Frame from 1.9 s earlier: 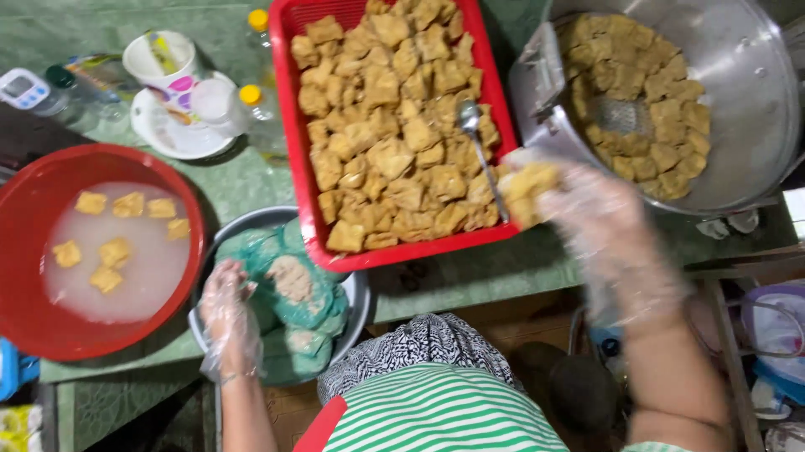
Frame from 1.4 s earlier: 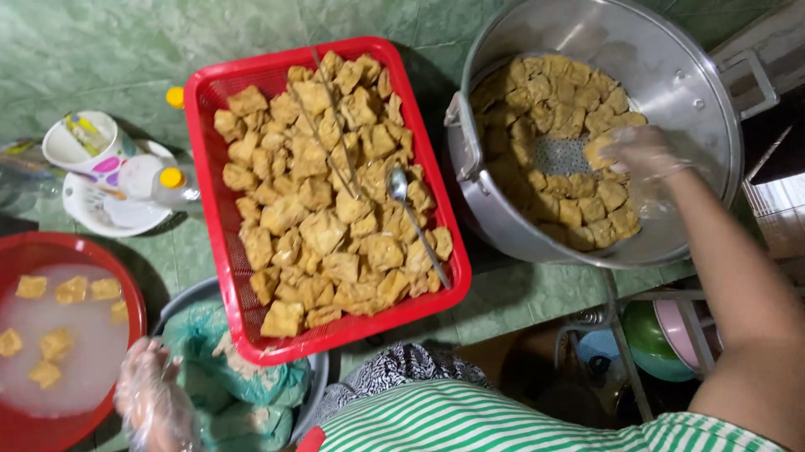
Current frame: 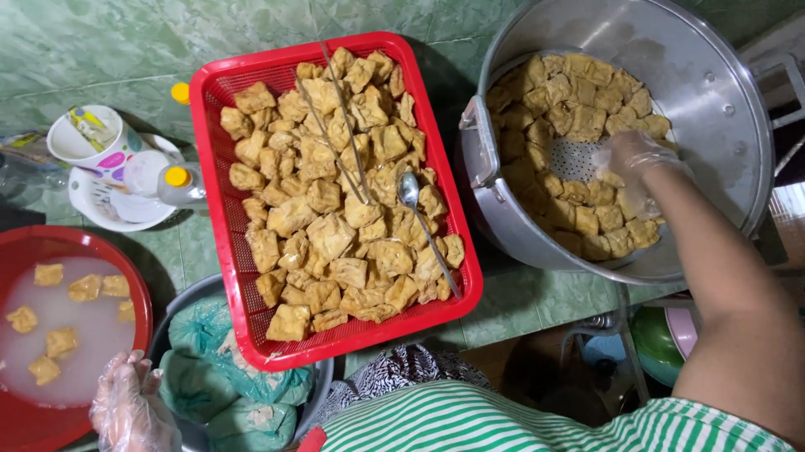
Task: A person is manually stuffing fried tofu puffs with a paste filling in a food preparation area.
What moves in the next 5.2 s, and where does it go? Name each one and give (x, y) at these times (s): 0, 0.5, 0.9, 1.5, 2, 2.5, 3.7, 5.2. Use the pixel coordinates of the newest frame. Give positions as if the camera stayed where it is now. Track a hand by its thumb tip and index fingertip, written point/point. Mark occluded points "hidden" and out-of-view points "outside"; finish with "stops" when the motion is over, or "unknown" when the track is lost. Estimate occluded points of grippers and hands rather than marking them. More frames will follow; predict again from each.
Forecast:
fried tofu puff: (84, 288) (84, 288) (84, 288) (84, 288) hidden hidden (35, 338) (28, 370)
left hand: (129, 363)/(122, 356) (95, 387)/(91, 377) (50, 410)/(49, 397) (74, 368)/(62, 349) (102, 313)/(99, 282) (136, 316)/(130, 301) (21, 333)/(57, 328) (20, 368)/(32, 348)
right hand: (620, 185)/(606, 158) (631, 130)/(663, 142) (253, 404)/(268, 420) (228, 348)/(226, 336) (256, 317)/(255, 316) (276, 332)/(272, 314) (257, 324)/(264, 307) (261, 327)/(263, 333)

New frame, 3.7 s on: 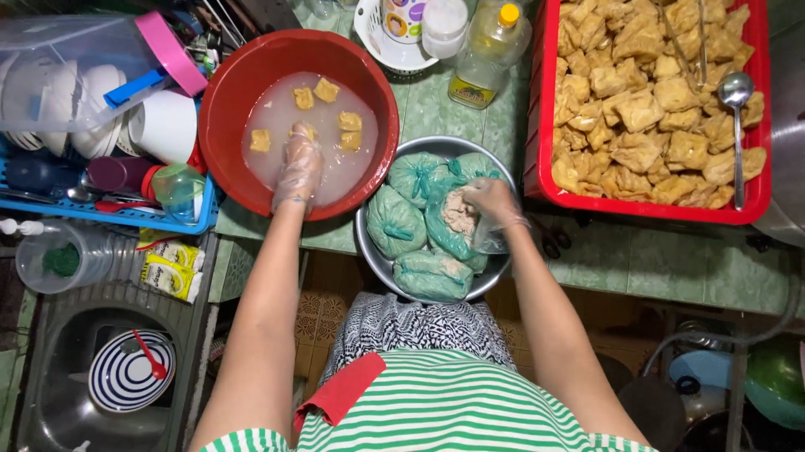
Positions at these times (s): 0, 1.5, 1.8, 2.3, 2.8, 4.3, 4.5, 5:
fried tofu puff: (304, 132) (309, 151) (300, 151) (352, 157) (408, 162) (432, 166) (429, 169) (452, 161)
lump of pale paste filling: hidden hidden (469, 202) (464, 196) (431, 148) hidden hidden hidden
left hand: (303, 122)/(310, 135) (306, 146)/(309, 136) (297, 142)/(298, 132) (350, 148)/(343, 134) (392, 151)/(404, 133) (417, 145)/(438, 137) (426, 153)/(436, 141) (456, 152)/(450, 134)
right hand: (460, 196)/(466, 186) (456, 202)/(458, 208) (461, 193)/(461, 189) (476, 192)/(474, 176) (433, 152)/(442, 135) (433, 176)/(437, 164) (436, 182)/(439, 167) (468, 160)/(470, 149)

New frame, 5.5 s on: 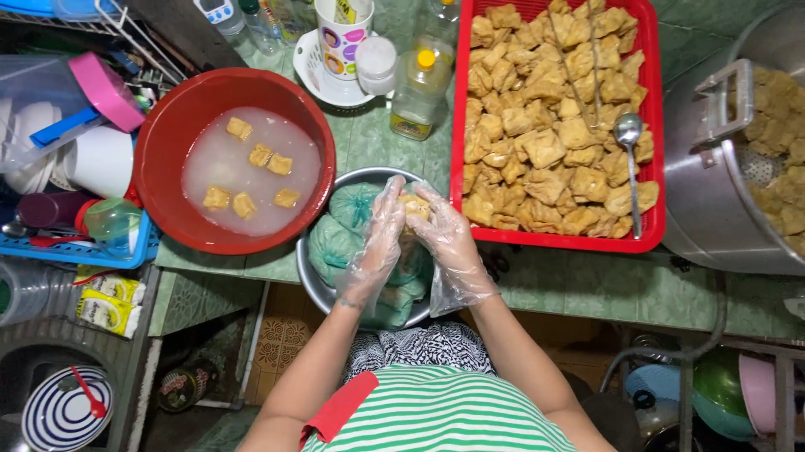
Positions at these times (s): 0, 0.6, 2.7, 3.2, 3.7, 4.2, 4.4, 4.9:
fried tofu puff: (414, 207) (544, 236) hidden hidden hidden hidden hidden hidden
fried tofu puff: (260, 156) (260, 156) (260, 156) (260, 156) (247, 166) (237, 175) (233, 178) (212, 176)
left hand: (403, 210)/(401, 182) (457, 232)/(451, 206) (280, 190)/(273, 182) (244, 222)/(239, 214) (252, 190)/(255, 172) (255, 184)/(243, 180) (250, 176)/(239, 176) (222, 167)/(227, 165)
right hand: (409, 219)/(420, 184) (560, 233)/(542, 205) outside (422, 257)/(430, 241) (418, 249)/(421, 241) (392, 233)/(399, 229) (394, 239)/(396, 229) (409, 234)/(409, 226)

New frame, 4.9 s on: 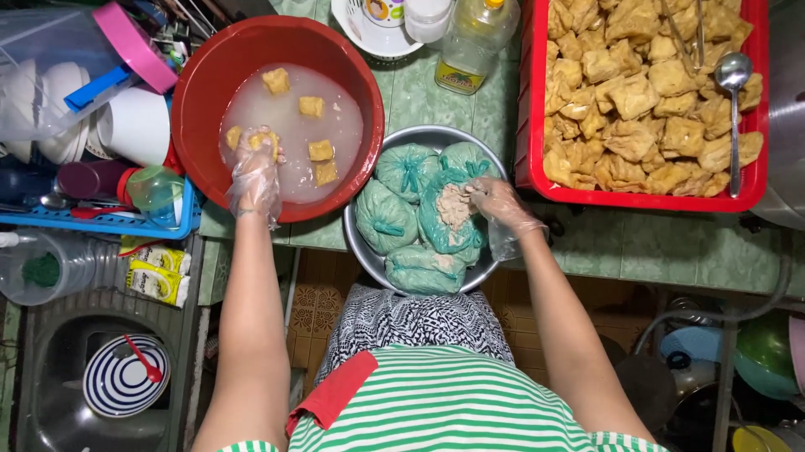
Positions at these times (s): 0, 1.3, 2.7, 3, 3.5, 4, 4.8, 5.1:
fried tofu puff: (263, 143) (259, 132) (373, 152) (371, 151) (375, 155) (387, 158) (410, 168) (446, 204)
lump of pale paste filling: hidden (486, 206) (384, 148) (386, 134) (390, 141) (385, 157) hidden hidden
left hand: (269, 134)/(273, 131) (268, 122)/(272, 131) (362, 130)/(372, 115) (358, 126)/(387, 113) (367, 134)/(392, 121) (356, 141)/(383, 122) (413, 173)/(376, 137) (394, 203)/(397, 176)
right hand: (465, 201)/(463, 193) (508, 188)/(498, 188) (386, 152)/(374, 135) (374, 153)/(373, 142) (386, 156)/(381, 149) (391, 164)/(401, 145) (405, 192)/(417, 164) (446, 215)/(450, 182)

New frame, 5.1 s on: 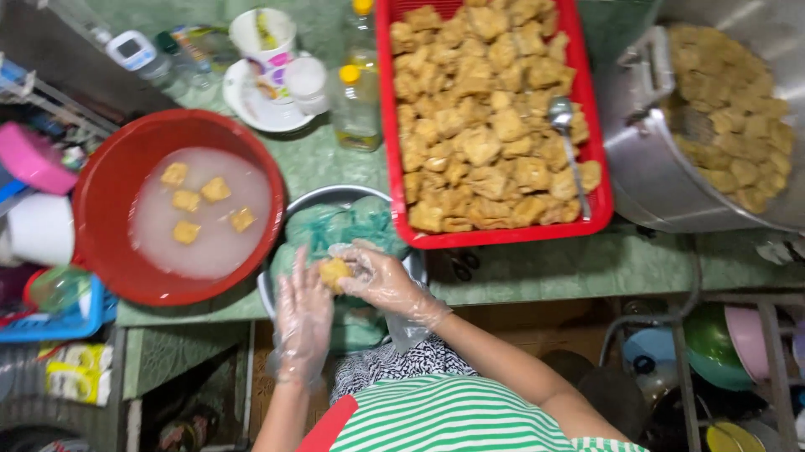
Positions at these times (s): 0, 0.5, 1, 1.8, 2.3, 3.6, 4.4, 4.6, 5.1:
fried tofu puff: (335, 272) (679, 147) (707, 125) hidden hidden hidden hidden hidden hidden
fried tofu puff: (186, 231) (186, 231) (186, 231) (186, 231) (186, 231) hidden (224, 234) (210, 228) (202, 225)
left hand: (286, 279)/(297, 248) (314, 243)/(320, 244) (306, 225)/(312, 227) (286, 240)/(286, 237) (240, 262)/(226, 256) (221, 251)/(197, 242) (226, 235)/(224, 227) (219, 226)/(211, 220) (193, 213)/(196, 213)
right hand: (338, 282)/(342, 248) (696, 158)/(692, 115) (718, 124)/(690, 111) (715, 122)/(705, 113) (613, 185)/(608, 171) (364, 279)/(374, 248) (348, 260)/(355, 250) (349, 256)/(352, 247) (385, 253)/(372, 242)

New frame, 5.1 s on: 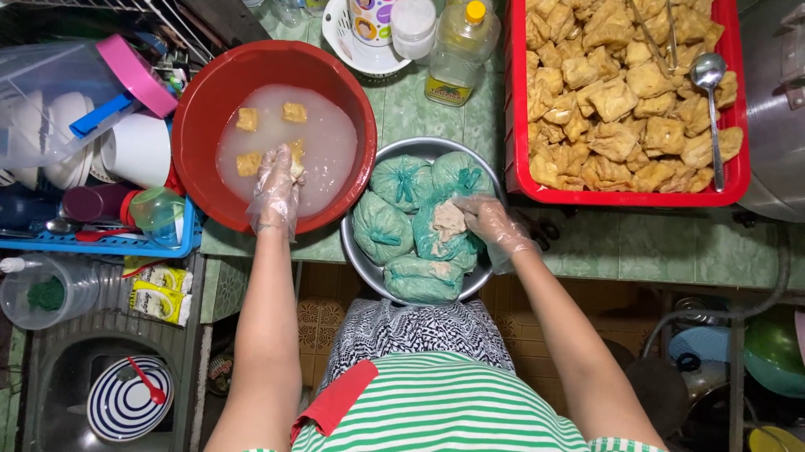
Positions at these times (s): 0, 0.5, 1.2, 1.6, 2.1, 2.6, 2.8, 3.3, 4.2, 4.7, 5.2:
fried tofu puff: (293, 163) (293, 163) (309, 184) (325, 180) (413, 194) (408, 191) (399, 186) (406, 172) (402, 182) (411, 186) (419, 177)
lump of pale paste filling: hidden hidden (446, 216) (462, 214) (451, 195) (430, 178) (416, 172) (417, 165) (418, 177) hidden hidden
left hand: (288, 149)/(287, 150) (291, 163)/(284, 156) (305, 179)/(300, 170) (320, 176)/(317, 158) (401, 182)/(411, 168) (422, 180)/(423, 156) (405, 174)/(410, 148) (410, 176)/(411, 150) (386, 165)/(410, 151) (403, 163)/(417, 151) (400, 165)/(416, 146)
right hand: (466, 212)/(453, 200) (455, 229)/(449, 212) (456, 225)/(454, 216) (474, 214)/(478, 208) (453, 200)/(457, 180) (422, 197)/(421, 188) (411, 200)/(418, 175) (429, 183)/(435, 174) (456, 201)/(458, 188) (417, 192)/(424, 175) (419, 199)/(431, 179)

